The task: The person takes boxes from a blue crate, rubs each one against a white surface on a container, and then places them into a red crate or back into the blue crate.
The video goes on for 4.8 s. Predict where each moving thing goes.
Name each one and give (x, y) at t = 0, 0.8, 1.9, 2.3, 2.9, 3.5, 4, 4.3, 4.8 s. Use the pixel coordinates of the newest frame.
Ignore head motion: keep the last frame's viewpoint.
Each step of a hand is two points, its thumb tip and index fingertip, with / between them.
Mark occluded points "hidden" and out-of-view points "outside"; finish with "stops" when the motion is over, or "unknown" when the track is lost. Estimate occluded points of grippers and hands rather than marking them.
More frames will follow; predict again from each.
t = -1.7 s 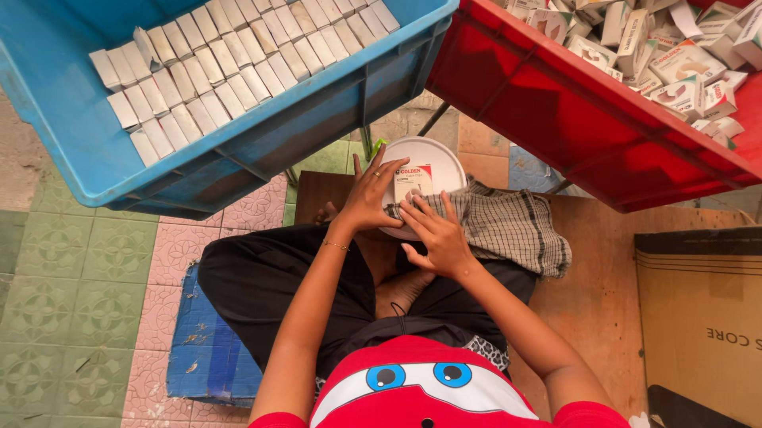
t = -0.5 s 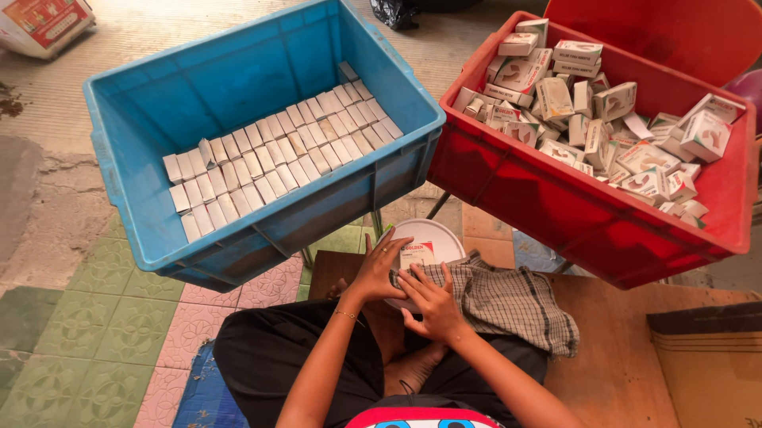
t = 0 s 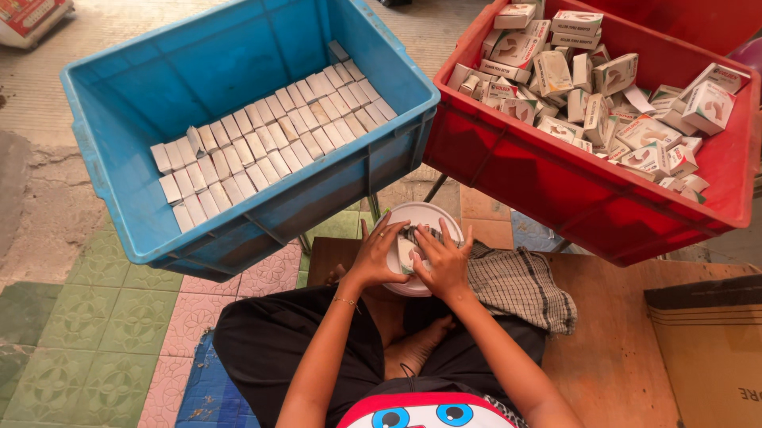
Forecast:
left hand: (409, 284)/(408, 224) (403, 280)/(409, 223) (405, 283)/(409, 226) (438, 283)/(423, 221) (426, 279)/(413, 221) stops
right hand: (414, 257)/(415, 234) (396, 287)/(394, 259) (431, 242)/(424, 224) (454, 253)/(449, 242) (429, 266)/(421, 238) (431, 266)/(411, 256) (427, 262)/(413, 235) (431, 250)/(416, 227) (425, 269)/(409, 251)

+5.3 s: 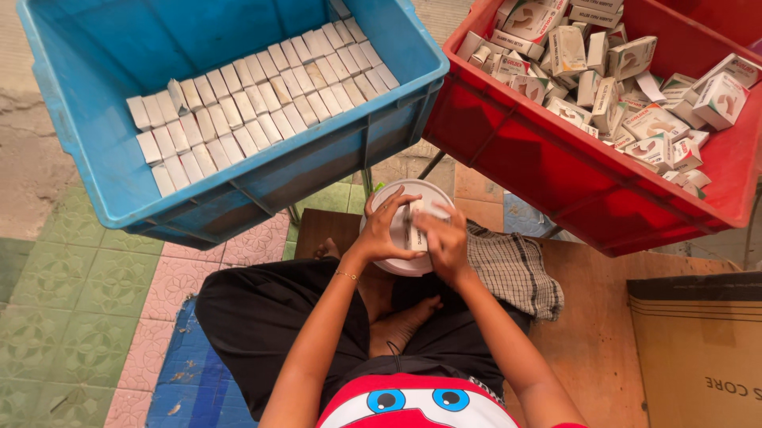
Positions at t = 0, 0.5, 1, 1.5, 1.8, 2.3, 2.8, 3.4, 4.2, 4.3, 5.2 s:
left hand: (421, 260)/(416, 199) (420, 258)/(414, 198) (421, 259)/(415, 199) (421, 258)/(415, 199) (418, 259)/(411, 200) (402, 262)/(401, 199) (399, 261)/(391, 200) (408, 256)/(396, 196) (417, 249)/(401, 196) (413, 247)/(401, 196) (404, 244)/(399, 197)
right hand: (431, 231)/(414, 221) (425, 236)/(409, 219) (428, 259)/(407, 243) (434, 218)/(416, 213) (421, 258)/(405, 244) (406, 260)/(417, 223) (391, 283)/(397, 235) (389, 270)/(393, 232) (410, 235)/(411, 208) (404, 240)/(409, 210) (397, 238)/(401, 212)

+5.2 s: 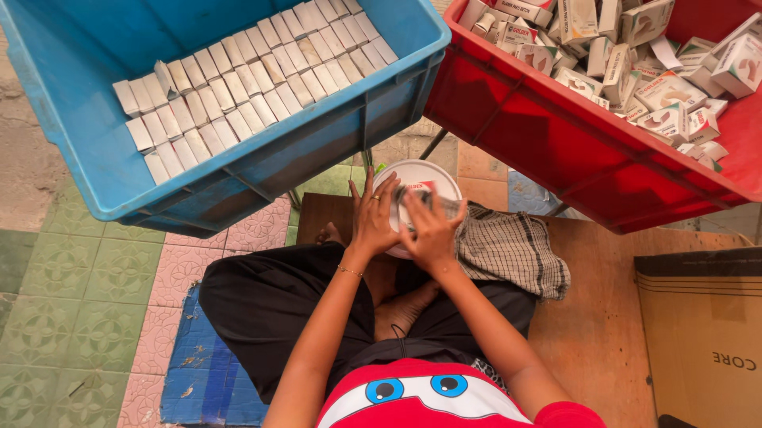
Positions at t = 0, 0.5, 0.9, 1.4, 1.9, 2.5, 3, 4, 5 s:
right hand: (399, 224)/(403, 196) (402, 234)/(400, 209) (394, 238)/(397, 206) (411, 212)/(421, 185) (389, 249)/(395, 214) (405, 226)/(412, 195) (392, 246)/(392, 219) (411, 237)/(415, 208) (417, 206)/(419, 184)

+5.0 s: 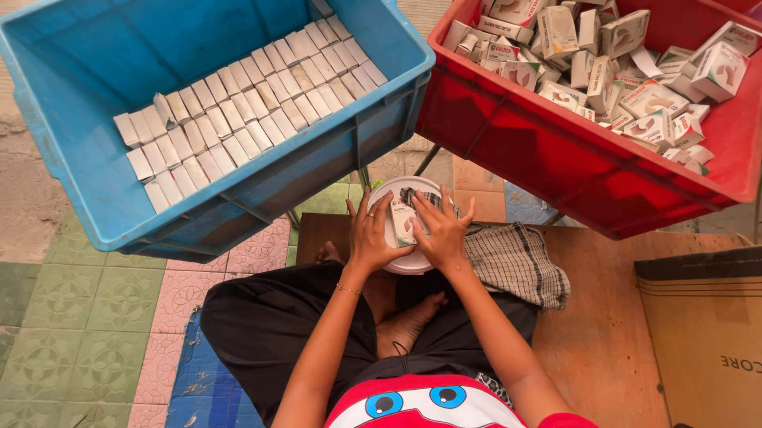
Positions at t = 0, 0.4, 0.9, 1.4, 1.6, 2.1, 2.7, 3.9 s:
small white printed cardboard box: (408, 222) (411, 222) (424, 217) (406, 229) (401, 223) stops
checkered cloth: (511, 259) (516, 261) (527, 264) (523, 267) (516, 264) stops
left hand: (414, 249)/(393, 197) (419, 253)/(393, 197) (439, 245)/(419, 189) (416, 261)/(407, 200) (407, 262)/(399, 201) (408, 261)/(398, 202) (406, 264)/(391, 202) (409, 256)/(385, 188)
right hand: (411, 221)/(412, 199) (420, 228)/(420, 203) (472, 239)/(465, 226) (421, 244)/(409, 219) (415, 260)/(394, 244) (412, 242)/(401, 213) (414, 195)/(396, 192) (408, 256)/(395, 229)

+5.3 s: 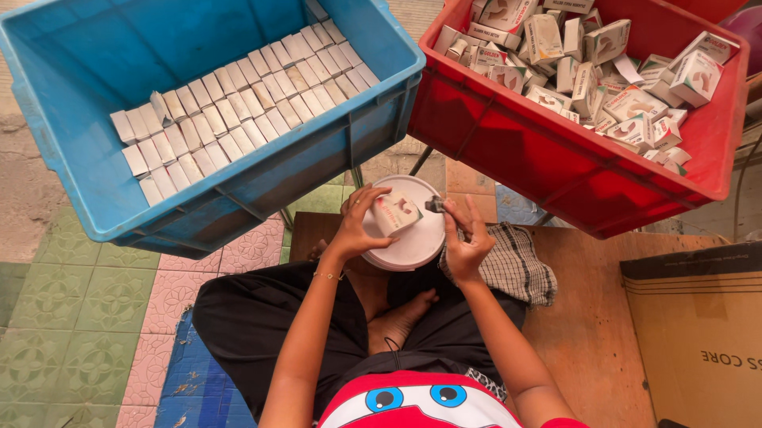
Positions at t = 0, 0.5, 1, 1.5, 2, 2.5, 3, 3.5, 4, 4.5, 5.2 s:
small white printed cardboard box: (396, 213) (388, 219) (381, 221) (386, 218) (392, 212) (392, 215) (392, 210) stops
checkered cloth: (506, 258) (489, 255) (478, 255) (481, 256) (480, 250) (489, 253) (491, 252) (479, 247) (486, 250) stops
left hand: (395, 247)/(388, 192) (391, 246)/(373, 208) (390, 244)/(376, 203) (394, 241)/(380, 199) (392, 239)/(380, 199) (404, 231)/(379, 190) (402, 228)/(381, 191) (392, 224)/(380, 191) (402, 232)/(381, 190) (395, 236)/(381, 191) (396, 228)/(382, 192)
right hand: (445, 214)/(468, 193) (387, 245)/(411, 200) (385, 240)/(377, 218) (386, 228)/(393, 192) (382, 233)/(384, 202) (387, 238)/(399, 194) (390, 223)/(404, 187) (370, 258)/(377, 216) (378, 238)/(399, 197) (377, 243)/(382, 206) (374, 248)/(383, 213)

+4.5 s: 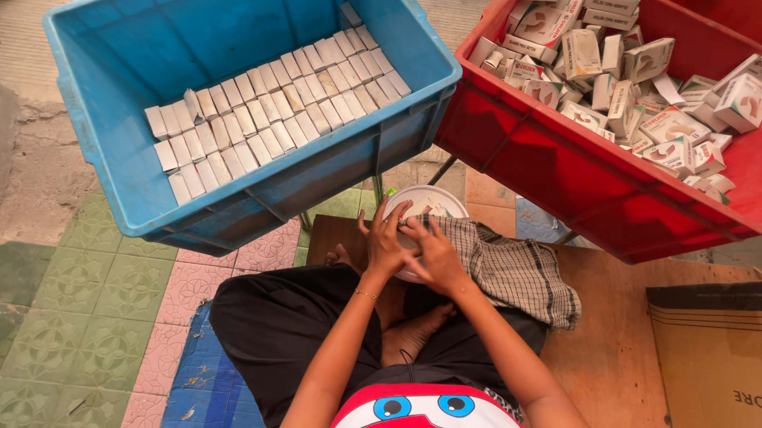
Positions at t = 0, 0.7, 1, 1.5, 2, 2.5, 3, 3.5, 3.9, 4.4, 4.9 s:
checkered cloth: (510, 269) (513, 273) (511, 273) (524, 276) (517, 273) (523, 273) (529, 277) (517, 273) (514, 271) (515, 272) (525, 278)
left hand: (419, 249)/(408, 203) (420, 241)/(409, 204) (415, 233)/(408, 203) (427, 244)/(410, 204) (423, 242)/(410, 203) (427, 248)/(410, 204) (428, 245)/(410, 205) (424, 245)/(408, 203) (420, 240)/(408, 203) (420, 246)/(408, 203) (418, 253)/(409, 205)
right hand: (401, 256)/(409, 219) (397, 260)/(409, 225) (385, 268)/(401, 226) (422, 236)/(441, 206) (397, 256)/(411, 219) (406, 251)/(419, 215) (418, 232)/(434, 200) (396, 256)/(412, 215) (394, 261)/(407, 223) (408, 239)/(422, 206) (440, 216)/(451, 192)

